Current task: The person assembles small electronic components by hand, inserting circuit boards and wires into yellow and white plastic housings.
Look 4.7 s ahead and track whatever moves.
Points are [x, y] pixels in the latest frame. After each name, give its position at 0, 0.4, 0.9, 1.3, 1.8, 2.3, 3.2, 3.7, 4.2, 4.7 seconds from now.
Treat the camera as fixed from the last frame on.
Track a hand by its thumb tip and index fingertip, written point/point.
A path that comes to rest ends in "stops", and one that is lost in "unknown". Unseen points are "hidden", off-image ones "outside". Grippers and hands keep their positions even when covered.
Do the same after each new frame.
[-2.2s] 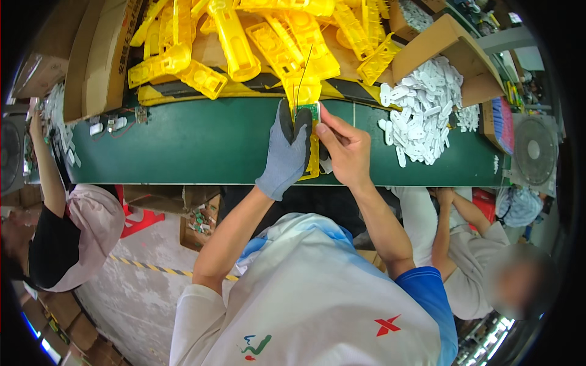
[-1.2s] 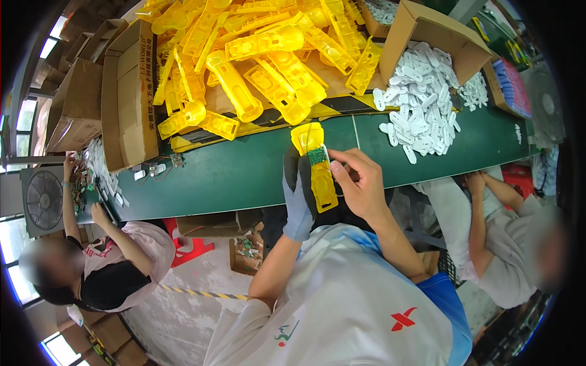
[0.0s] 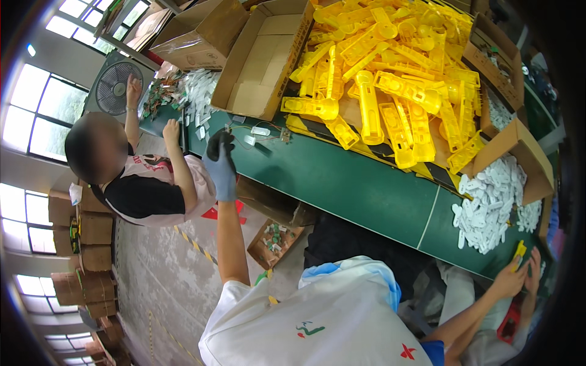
yellow plastic housing with circuit board: [519, 253] [500, 311] stops
yellow plastic housing: [407, 91] [407, 91] [407, 91] [407, 91] [407, 91] [407, 91] [407, 91] [390, 112] [394, 205] [395, 205]
green circuit board with wires: [227, 131] [364, 172] [411, 202] [407, 205] [403, 187] [403, 206] [429, 236] [418, 229] [400, 192] [402, 191]
left hand: [223, 136]/[226, 130] [351, 173]/[360, 166] [391, 205]/[394, 177] [398, 212]/[407, 192] [391, 192]/[395, 181] [388, 200]/[392, 192] [408, 90]/[413, 51] [404, 122]/[392, 91] [390, 181]/[403, 187] [390, 188]/[402, 191]
right hand: [520, 255]/[530, 258] [379, 213]/[397, 184] [414, 212]/[420, 188] [419, 205]/[413, 194] [392, 213]/[392, 213] [416, 215]/[416, 198] [439, 241]/[443, 239] [431, 236]/[435, 230] [410, 197]/[409, 192] [413, 196]/[413, 192]

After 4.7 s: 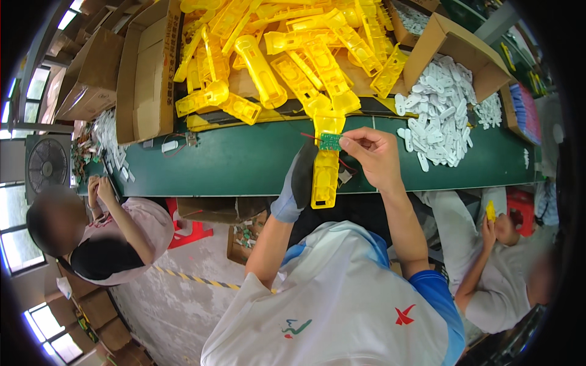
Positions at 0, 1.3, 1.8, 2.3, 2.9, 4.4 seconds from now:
yellow plastic housing: [326, 160] [316, 160] [328, 157] [332, 152] [337, 148] [329, 133]
green circuit board with wires: [330, 142] [321, 147] [336, 143] [334, 145] [340, 135] [325, 123]
small white plastic piece: hidden [422, 161] [416, 156] [391, 146] [354, 134] [339, 126]
left hand: [311, 145]/[328, 142] [314, 152]/[309, 138] [321, 144]/[326, 139] [330, 148]/[330, 133] [337, 139]/[337, 130] [330, 133]/[324, 120]
right hand: [343, 142]/[341, 138] [353, 153]/[350, 158] [415, 165]/[419, 158] [347, 150]/[344, 140] [356, 136]/[350, 133] [342, 140]/[339, 120]

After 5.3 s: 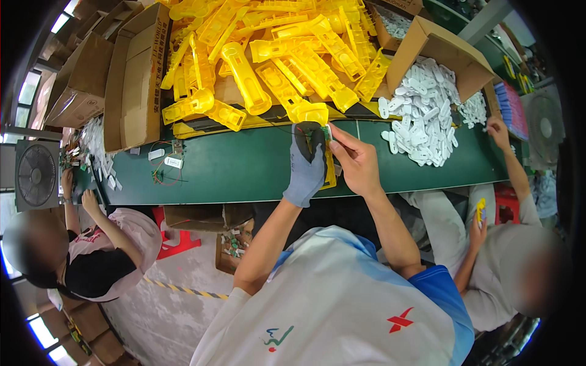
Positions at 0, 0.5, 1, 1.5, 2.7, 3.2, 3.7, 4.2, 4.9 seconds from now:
yellow plastic housing: [322, 146] [325, 155] [477, 159] [476, 137] [502, 216] stops
green circuit board with wires: [325, 134] [327, 153] [483, 162] [481, 136] [495, 150] [495, 150] hidden hidden hidden
green circuit board with wires: [177, 147] [177, 147] [177, 147] [308, 159] [364, 139] [291, 183] [334, 169] [352, 152] [336, 142]
green circuit board with wires: [157, 176] [157, 176] hidden hidden hidden [278, 151] [291, 128] stops
left hand: [321, 140]/[315, 127] [325, 143]/[321, 125] [182, 171]/[156, 159] [288, 186]/[293, 167] [272, 149]/[272, 128] [249, 143]/[240, 124] [312, 190]/[310, 161] [336, 174]/[342, 158] [327, 155]/[324, 126]
right hand: [332, 144]/[328, 125] [336, 148]/[332, 126] [472, 163]/[483, 155] [484, 141]/[492, 139] [367, 146]/[366, 135] [286, 194]/[280, 160] [342, 171]/[344, 164] [378, 143]/[361, 140] [349, 148]/[345, 138]

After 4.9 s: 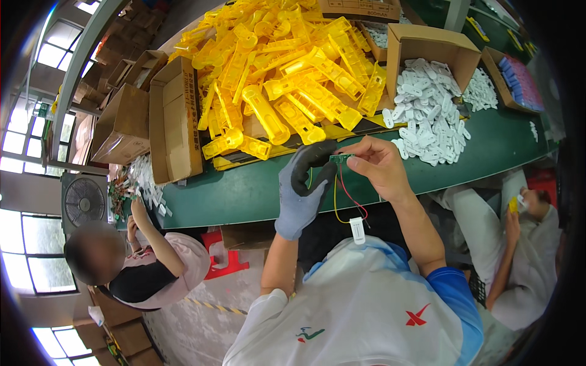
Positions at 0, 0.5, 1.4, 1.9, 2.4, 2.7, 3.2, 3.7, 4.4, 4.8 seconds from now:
yellow plastic housing: [328, 102] [328, 102] [328, 102] [331, 100] [344, 159] [345, 171] [348, 173] [352, 172] [357, 172] [358, 173]
green circuit board with wires: [340, 158] [342, 160] [352, 170] [365, 164] [348, 140] [345, 156] [350, 159] [354, 156] stops
left hand: [333, 170]/[327, 146] [330, 173]/[330, 156] [339, 177]/[335, 144] [326, 104]/[341, 82] [317, 130]/[350, 139] [316, 150]/[353, 162] [324, 149]/[356, 160] [335, 153]/[355, 156] [355, 172]/[355, 161] [354, 163]/[358, 160]
right hand: [350, 161]/[346, 153] [351, 167]/[349, 160] [367, 179]/[368, 175] [376, 173]/[377, 166] [358, 142]/[355, 135] [353, 158]/[353, 153] [357, 160]/[358, 157] [360, 156]/[363, 154] [363, 160]/[364, 160] [362, 158]/[365, 160]

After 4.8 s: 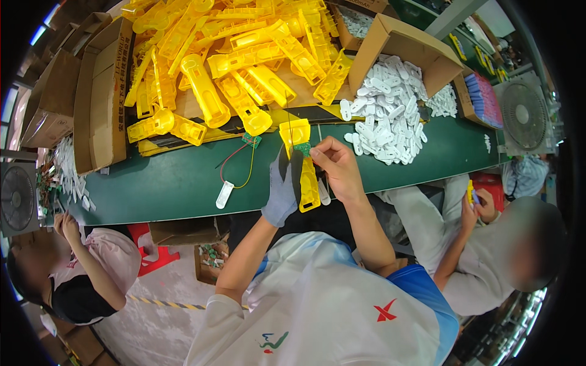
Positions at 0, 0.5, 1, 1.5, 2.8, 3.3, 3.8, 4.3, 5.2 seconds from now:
yellow plastic housing: [303, 167] [289, 162] [292, 162] [293, 159] [298, 160] [299, 162] [328, 157] [449, 149] [462, 211]
green circuit board with wires: [303, 150] [282, 152] [289, 148] [290, 145] [298, 146] [300, 148] [327, 155] [449, 147] hidden
green circuit board with wires: [251, 140] [251, 140] [251, 140] [251, 140] [251, 140] [251, 140] [251, 140] [251, 140] [277, 169]
small white plastic piece: [346, 110] [346, 110] [344, 110] [317, 133] [302, 147] [305, 148] [331, 156] hidden hidden
left hand: [301, 156]/[304, 152] [291, 151]/[293, 144] [284, 147]/[291, 141] [283, 144]/[288, 137] [295, 154]/[289, 140] [296, 156]/[294, 144] [329, 169]/[324, 150] [252, 170]/[234, 149] [269, 186]/[273, 193]
right hand: [312, 151]/[314, 153] [318, 192]/[325, 187] [346, 115]/[353, 112] [320, 147]/[316, 134] [302, 161]/[302, 140] [306, 158]/[304, 141] [330, 185]/[335, 153] [440, 155]/[455, 148] [284, 179]/[278, 154]

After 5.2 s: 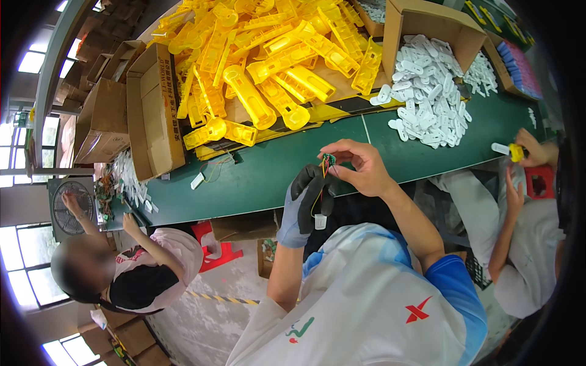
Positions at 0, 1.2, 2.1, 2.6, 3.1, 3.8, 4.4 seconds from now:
yellow plastic housing: [282, 102] [282, 102] [267, 175] [332, 171] [316, 167] [318, 166] [321, 159]
green circuit board with wires: [328, 160] [340, 170] [356, 167] [336, 178] [335, 158] [328, 148] [330, 145]
left hand: [319, 176]/[324, 183] [325, 174]/[324, 165] [236, 176]/[228, 159] [319, 159]/[312, 136] [298, 146]/[315, 144] [300, 144]/[317, 142] [313, 147]/[324, 144]
right hand: [333, 169]/[325, 146] [346, 172]/[341, 167] [368, 168]/[366, 163] [338, 178]/[332, 175] [340, 159]/[335, 152] [330, 144]/[329, 140] [333, 143]/[332, 137]

